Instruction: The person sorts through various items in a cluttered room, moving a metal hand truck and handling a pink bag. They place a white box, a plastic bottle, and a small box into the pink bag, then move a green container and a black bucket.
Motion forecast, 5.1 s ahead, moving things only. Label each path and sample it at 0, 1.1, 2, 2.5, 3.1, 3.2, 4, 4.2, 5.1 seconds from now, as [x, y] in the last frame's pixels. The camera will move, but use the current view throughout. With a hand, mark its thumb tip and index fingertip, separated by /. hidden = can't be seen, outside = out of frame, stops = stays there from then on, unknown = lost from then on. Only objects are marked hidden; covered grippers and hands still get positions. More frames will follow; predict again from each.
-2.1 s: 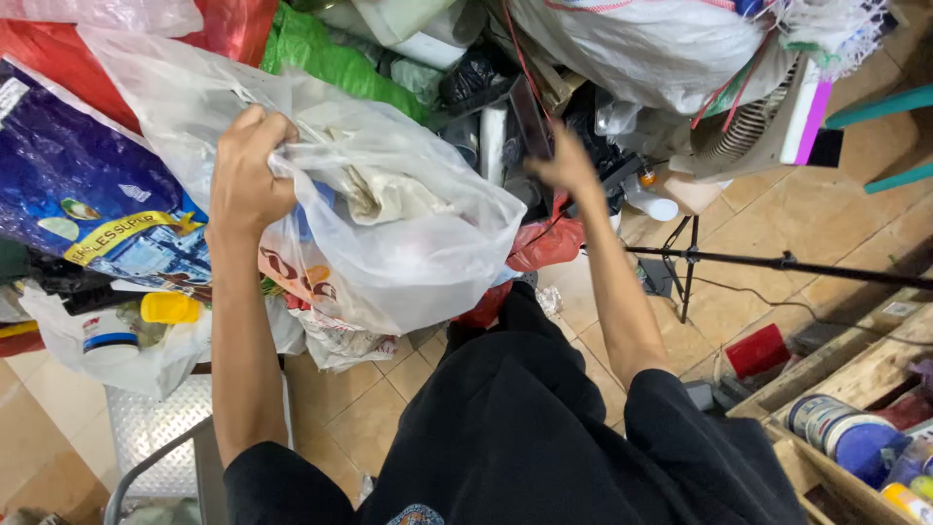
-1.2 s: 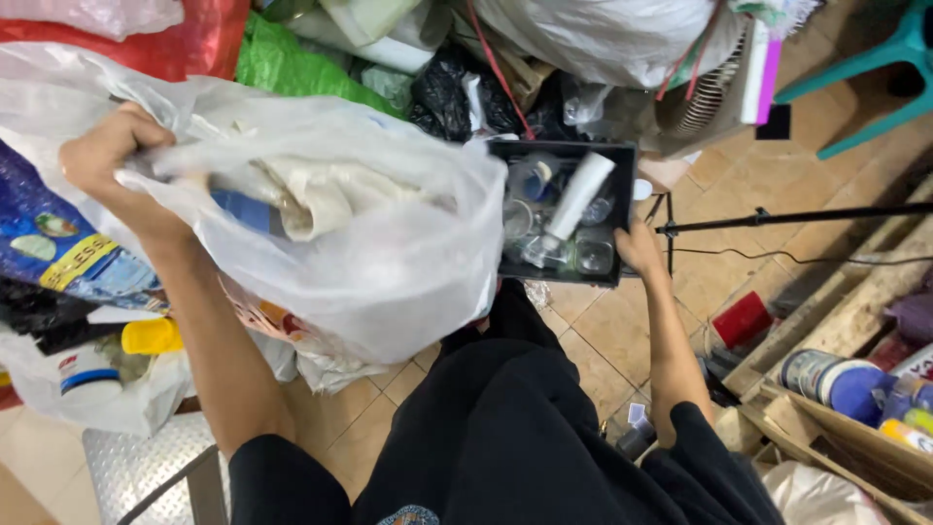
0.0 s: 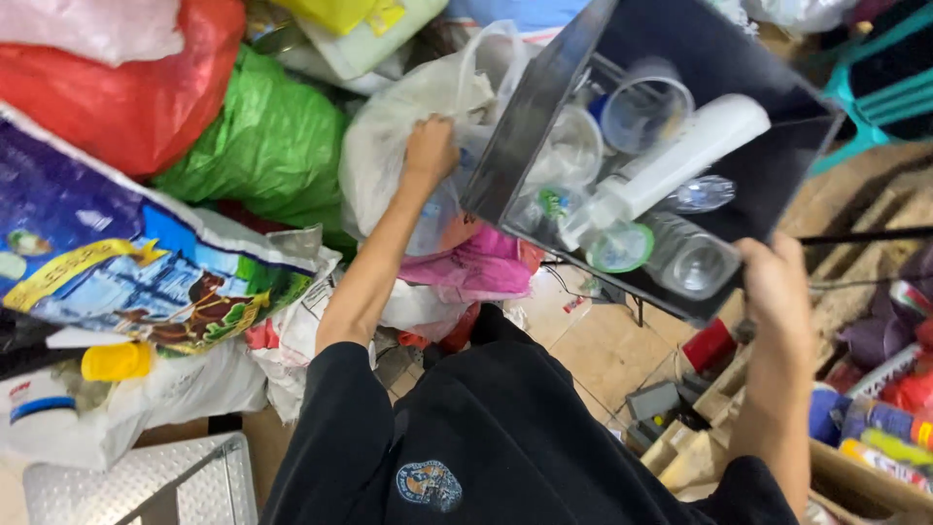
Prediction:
translucent white plastic bag with Dea logo: [423, 160] [449, 209] stops
black plastic box of bottles and cups: [649, 160] [378, 84] [363, 165] stops
pink woven sack: [474, 267] [474, 267] [452, 299] [481, 297] [554, 267] [595, 231] [425, 97] [349, 57] [285, 114]
left hand: [445, 146]/[446, 134] [261, 120]/[231, 70] [399, 318]/[365, 314] [463, 324]/[451, 319] [510, 307]/[502, 289] [528, 302]/[521, 279] [375, 102]/[340, 78] [295, 62]/[274, 39] [256, 212]/[193, 187]
right hand: [739, 246]/[730, 235] [470, 3]/[471, 1] [511, 285]/[514, 275] [507, 302]/[523, 295] [589, 241]/[609, 225] [626, 207]/[645, 181] [452, 17]/[468, 9] outside [364, 31]/outside

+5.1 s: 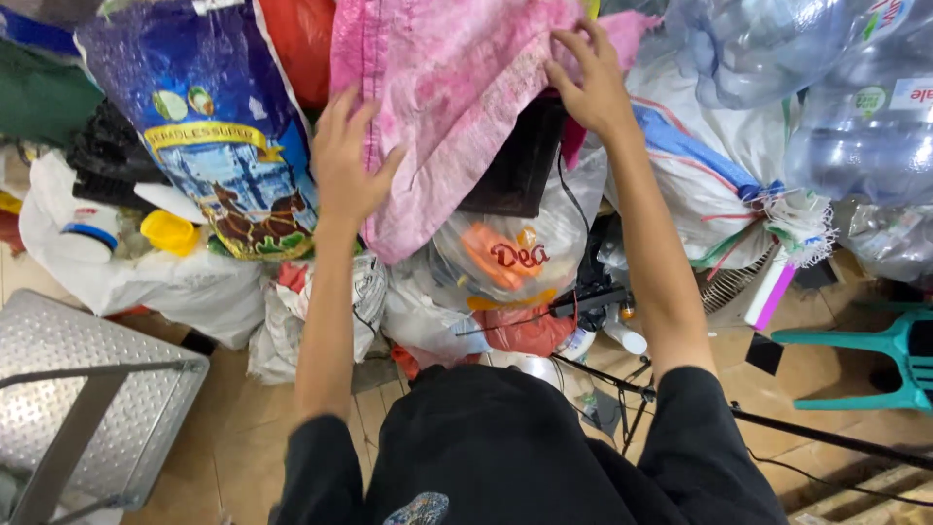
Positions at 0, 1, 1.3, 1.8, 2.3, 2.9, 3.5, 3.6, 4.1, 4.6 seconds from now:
pink woven sack: [445, 102] [484, 98] [484, 98] [484, 98] [484, 98] hidden hidden hidden hidden hidden
metal platform hand truck: [88, 408] [88, 408] [88, 408] [88, 408] [88, 408] [88, 408] [88, 408] outside outside outside
left hand: [397, 148]/[371, 103] [385, 265]/[372, 253] [392, 318]/[372, 307] [336, 438]/[308, 437] outside outside outside outside outside outside
right hand: [550, 66]/[559, 31] [464, 253]/[481, 237] [435, 295]/[443, 274] [346, 429]/[329, 398] outside outside outside outside outside outside

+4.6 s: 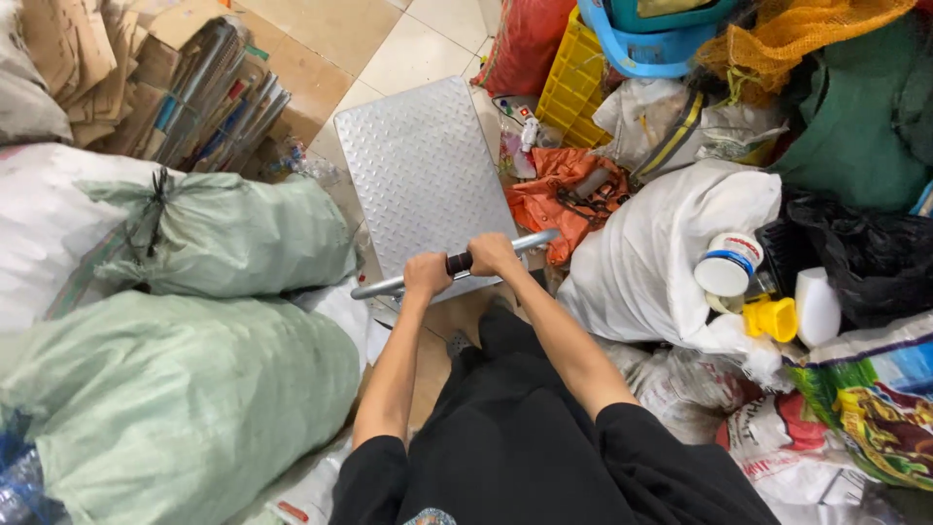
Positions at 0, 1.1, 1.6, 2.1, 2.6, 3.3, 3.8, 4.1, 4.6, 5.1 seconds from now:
metal platform hand truck: [430, 190] [392, 53] [381, 16] [392, 46] [408, 108] [433, 203] [451, 255] [474, 303] [498, 367] [550, 398]
left hand: [448, 271]/[443, 268] [389, 76]/[386, 76] [398, 26]/[395, 24] [402, 62]/[399, 59] [415, 143]/[411, 139] [452, 284]/[447, 273] [482, 354]/[476, 346] [519, 431]/[509, 420] outside/[538, 503] outside
right hand: [479, 269]/[479, 264] [411, 58]/[417, 55] [421, 1]/outside [426, 42]/[427, 39] [437, 126]/[438, 119] [481, 275]/[477, 264] [519, 377]/[515, 338] [537, 446]/[544, 407] outside outside

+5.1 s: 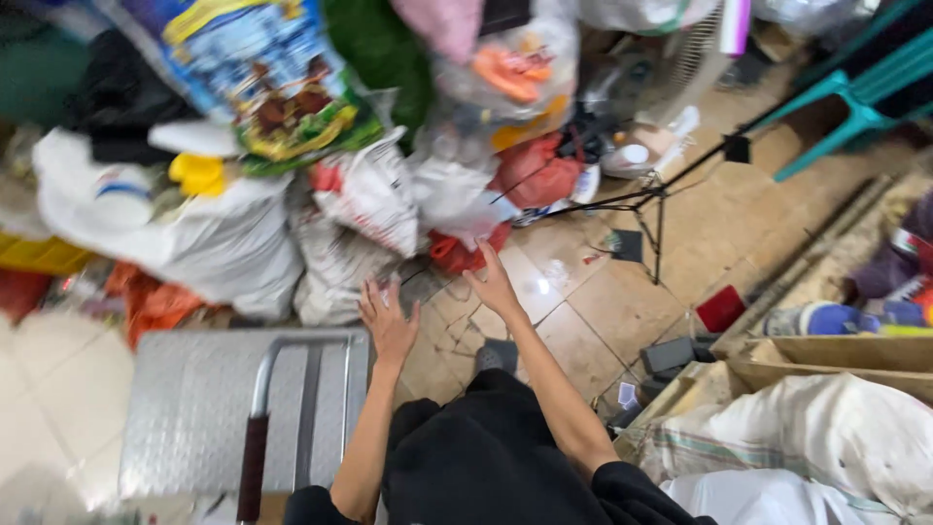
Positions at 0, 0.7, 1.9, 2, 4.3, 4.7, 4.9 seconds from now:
pink woven sack: [440, 22] [440, 22] [324, 64] [324, 120] [187, 426] [312, 429] [300, 427]
left hand: [418, 305]/[395, 281] outside outside [252, 70]/[230, 65] outside outside/[269, 512] [289, 487]/[259, 491]
right hand: [465, 274]/[480, 241] [558, 80]/[588, 41] outside outside unknown

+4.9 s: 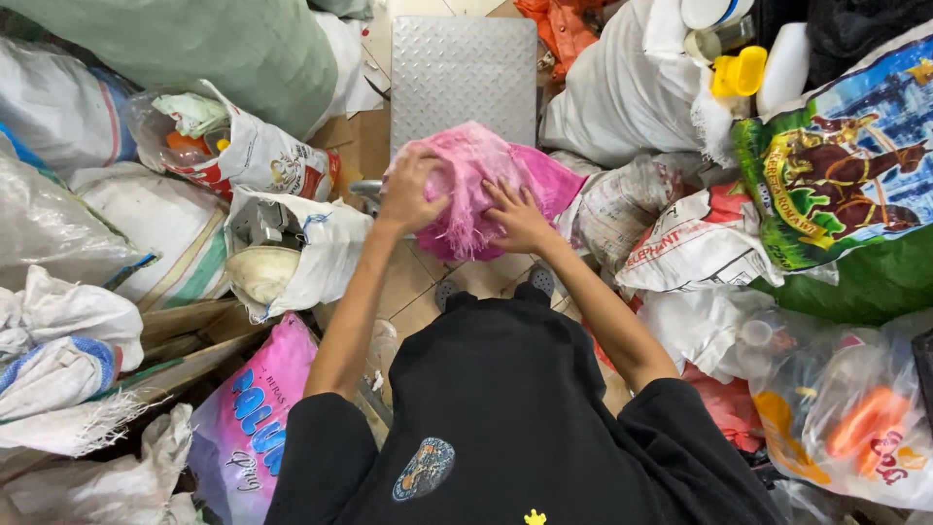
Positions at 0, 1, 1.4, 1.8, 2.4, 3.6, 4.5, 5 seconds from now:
pink woven sack: [478, 190] [474, 146] [462, 90] outside outside outside outside outside
metal platform hand truck: [464, 105] [449, 58] outside outside outside outside outside outside
left hand: [446, 199]/[445, 171] [454, 159]/[439, 117] [442, 97]/[427, 51] [452, 4]/outside outside outside outside outside
right hand: [493, 242]/[486, 217] [491, 154]/[489, 120] [486, 91]/[480, 46] outside outside outside outside outside

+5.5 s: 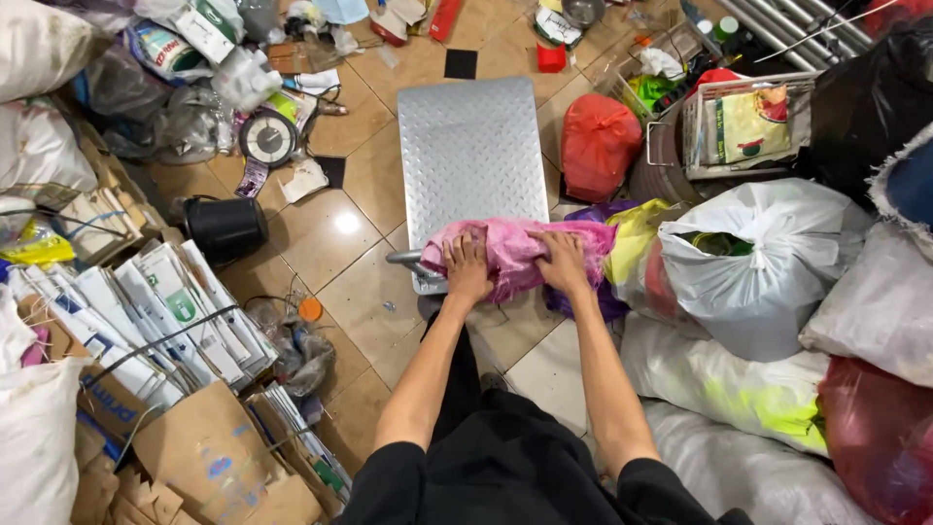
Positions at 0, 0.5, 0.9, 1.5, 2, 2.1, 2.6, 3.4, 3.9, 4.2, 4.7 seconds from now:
pink woven sack: [516, 255] [531, 164] [556, 157] outside outside outside outside outside outside outside outside
metal platform hand truck: [472, 178] [442, 99] [512, 111] stops
left hand: [493, 280]/[480, 233] [510, 204]/[502, 154] [532, 128]/[535, 127] outside outside outside outside outside outside outside outside
right hand: [536, 261]/[530, 233] [553, 158]/[544, 143] [581, 100]/[583, 105] outside outside outside outside outside outside outside outside

